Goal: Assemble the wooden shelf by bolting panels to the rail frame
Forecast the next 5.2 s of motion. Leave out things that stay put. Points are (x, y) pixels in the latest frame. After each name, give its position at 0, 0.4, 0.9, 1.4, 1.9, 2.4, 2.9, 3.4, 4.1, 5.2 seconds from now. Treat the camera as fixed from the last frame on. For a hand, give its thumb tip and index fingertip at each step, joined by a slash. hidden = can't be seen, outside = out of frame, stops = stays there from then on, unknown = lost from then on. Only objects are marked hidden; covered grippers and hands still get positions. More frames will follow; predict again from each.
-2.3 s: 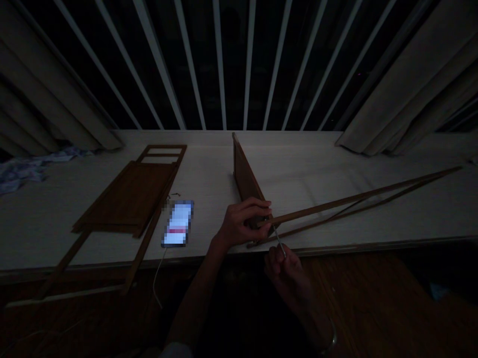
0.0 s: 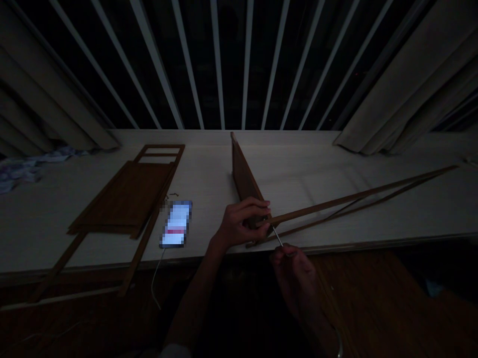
right hand: (294, 256)/(284, 253) (292, 255)/(282, 255) (296, 255)/(286, 260) (289, 254)/(283, 253) (280, 259)/(284, 254) (285, 255)/(287, 250) (290, 255)/(282, 256) (282, 256)/(282, 266) (291, 255)/(291, 255) (298, 253)/(290, 257)

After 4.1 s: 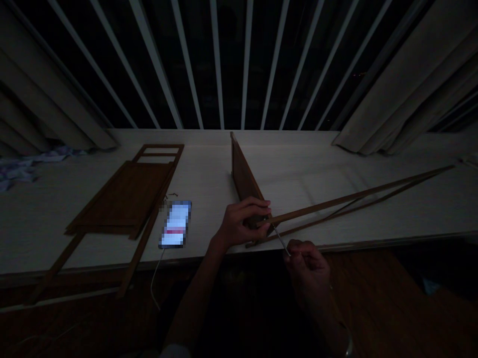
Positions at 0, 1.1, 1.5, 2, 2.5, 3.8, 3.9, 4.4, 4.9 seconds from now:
right hand: (292, 254)/(291, 255) (299, 252)/(290, 257) (296, 257)/(289, 263) (272, 263)/(273, 254) (283, 257)/(277, 251) (293, 254)/(285, 246) (290, 257)/(282, 250) (290, 259)/(278, 260) (283, 264)/(271, 258)

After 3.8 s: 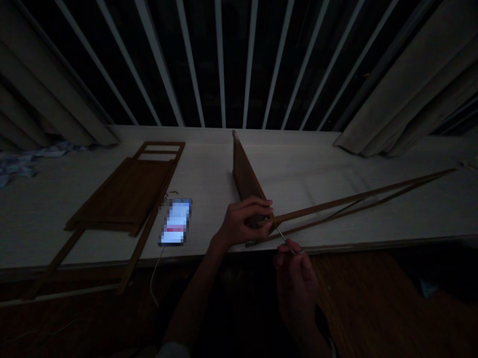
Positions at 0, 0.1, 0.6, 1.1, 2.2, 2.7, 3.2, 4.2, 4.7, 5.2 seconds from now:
right hand: (294, 254)/(286, 246) (291, 257)/(283, 249) (291, 259)/(280, 260) (285, 264)/(272, 258) (289, 262)/(280, 256) (280, 263)/(273, 258) (279, 265)/(275, 257) (290, 261)/(295, 258) (290, 256)/(292, 260) (291, 258)/(289, 259)

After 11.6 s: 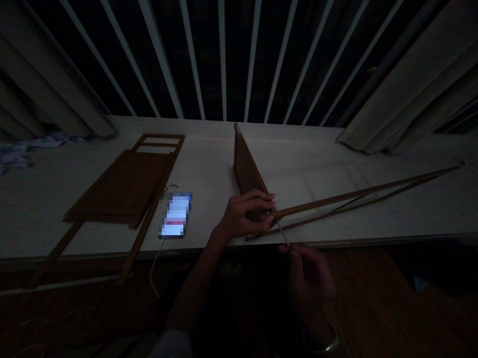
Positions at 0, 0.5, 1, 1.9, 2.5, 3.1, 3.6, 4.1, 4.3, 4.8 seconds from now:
right hand: (291, 254)/(292, 250) (290, 255)/(291, 246) (292, 254)/(291, 250) (292, 251)/(298, 252) (288, 254)/(292, 254) (286, 254)/(288, 255) (288, 252)/(288, 258) (285, 251)/(291, 240) (287, 252)/(292, 246) (288, 256)/(287, 248)

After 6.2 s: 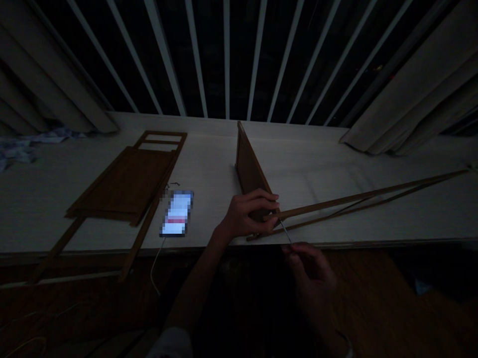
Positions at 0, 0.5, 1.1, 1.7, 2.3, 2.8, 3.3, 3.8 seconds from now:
right hand: (290, 257)/(292, 252) (293, 255)/(293, 252) (298, 254)/(304, 250) (297, 254)/(304, 251) (296, 251)/(303, 251) (295, 253)/(303, 253) stops

